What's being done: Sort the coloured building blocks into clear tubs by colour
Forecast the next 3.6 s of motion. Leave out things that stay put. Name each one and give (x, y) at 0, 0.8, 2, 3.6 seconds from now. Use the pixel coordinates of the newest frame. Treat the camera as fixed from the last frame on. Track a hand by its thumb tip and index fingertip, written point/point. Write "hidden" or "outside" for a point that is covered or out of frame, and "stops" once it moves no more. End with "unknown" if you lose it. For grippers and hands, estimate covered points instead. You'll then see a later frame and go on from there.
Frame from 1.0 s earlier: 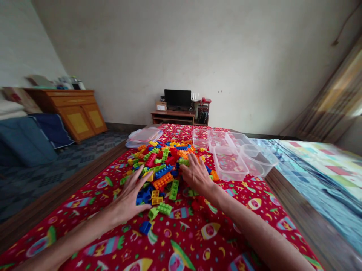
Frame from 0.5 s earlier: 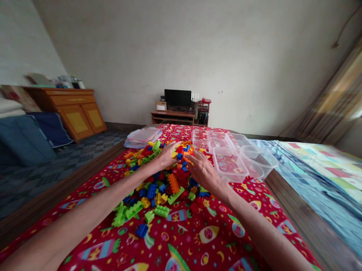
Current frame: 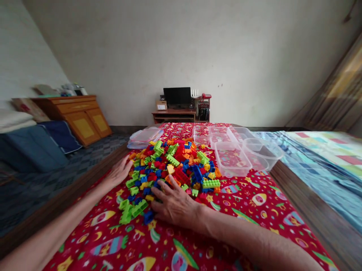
pile of coloured building blocks: (169, 173) (170, 175) (176, 165) (175, 171)
left hand: (133, 161)/(130, 157) (163, 148)/(162, 141) (162, 205)/(158, 175) (159, 153)/(162, 149)
right hand: (153, 219)/(154, 207) (189, 164)/(187, 158) (175, 181)/(173, 180) (188, 163)/(187, 162)

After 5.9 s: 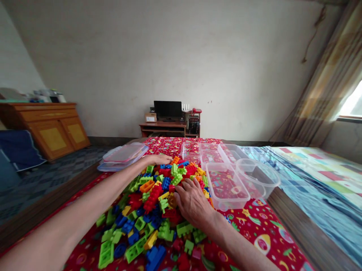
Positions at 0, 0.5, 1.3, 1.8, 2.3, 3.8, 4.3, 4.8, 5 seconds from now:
right hand: (174, 195)/(175, 195) (180, 191)/(184, 198) (182, 190)/(186, 199) (182, 189)/(186, 198) (183, 190)/(186, 199) (182, 191)/(186, 199) (183, 191)/(185, 198) (185, 182)/(186, 189) (160, 221)/(155, 194)

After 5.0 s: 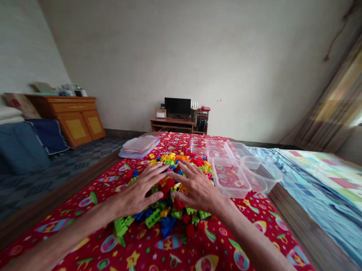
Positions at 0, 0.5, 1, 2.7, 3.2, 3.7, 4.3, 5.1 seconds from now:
bunch of red blocks: hidden hidden hidden hidden hidden hidden (189, 174) (161, 179)
left hand: (162, 196)/(170, 175) (169, 186)/(173, 168) (159, 161)/(162, 163) (143, 161)/(150, 160) (144, 164)/(151, 163) stops
right hand: (174, 195)/(170, 175) (179, 187)/(176, 171) (189, 177)/(184, 176) (208, 169)/(204, 173) (212, 182)/(200, 180) (202, 173)/(201, 174) (198, 169)/(194, 169) (165, 186)/(169, 179)

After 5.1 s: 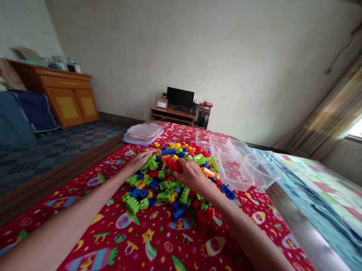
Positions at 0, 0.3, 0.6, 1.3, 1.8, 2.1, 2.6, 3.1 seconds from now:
bunch of red blocks: (175, 166) (175, 168) (177, 170) (212, 143) (241, 175) stops
right hand: (174, 173)/(177, 167) (176, 175)/(178, 166) (184, 175)/(176, 166) (209, 149)/(210, 140) (226, 152)/(227, 153) (212, 161)/(205, 155) (209, 159)/(203, 153) (199, 165)/(195, 156)

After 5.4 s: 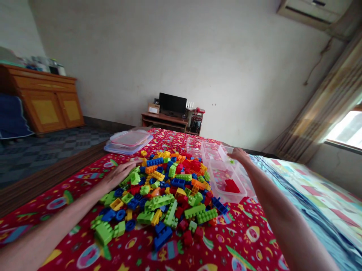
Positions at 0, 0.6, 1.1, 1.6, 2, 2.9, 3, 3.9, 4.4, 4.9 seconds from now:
bunch of green blocks: hidden hidden (190, 159) (188, 165) (184, 163) (177, 160) (176, 160) (237, 150) (237, 155) (237, 163)
left hand: (138, 164)/(142, 162) (138, 163)/(143, 161) (138, 163)/(142, 161) (138, 163)/(142, 161) (138, 164)/(142, 161) (138, 163)/(143, 162) (138, 163)/(143, 163) (137, 163)/(142, 162) (142, 163)/(145, 160) (160, 163)/(161, 159)
right hand: (228, 154)/(231, 154) (177, 168)/(174, 164) (185, 162)/(183, 162) (188, 170)/(182, 164) (187, 177)/(180, 174) unknown

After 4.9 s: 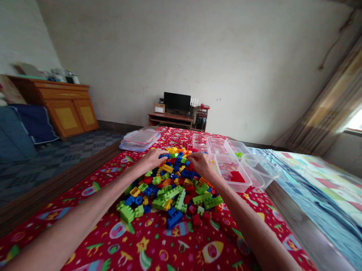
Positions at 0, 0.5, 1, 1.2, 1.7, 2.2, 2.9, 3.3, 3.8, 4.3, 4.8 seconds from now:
bunch of blue blocks: (164, 156) (180, 160) (178, 153) (179, 154) (187, 160) (190, 160) (258, 155) (260, 184) stops
blue building block: hidden hidden hidden hidden hidden hidden hidden hidden (177, 155) (179, 163) (179, 153)
left hand: (168, 157)/(169, 154) (181, 164)/(185, 157) (182, 157)/(186, 151) (186, 158)/(186, 153) (192, 157)/(194, 155) (189, 151)/(195, 150) (188, 176)/(196, 174) (187, 163)/(192, 156) (178, 160)/(181, 158) (177, 167)/(182, 167) (189, 156)/(189, 150)
right hand: (191, 159)/(186, 161) (200, 158)/(194, 160) (199, 159)/(194, 162) (199, 159)/(194, 159) (188, 164)/(185, 152) (185, 160)/(182, 156) (257, 159)/(256, 158) (253, 150)/(250, 150) (212, 155)/(208, 157) (212, 157)/(208, 159) (204, 158)/(202, 160)

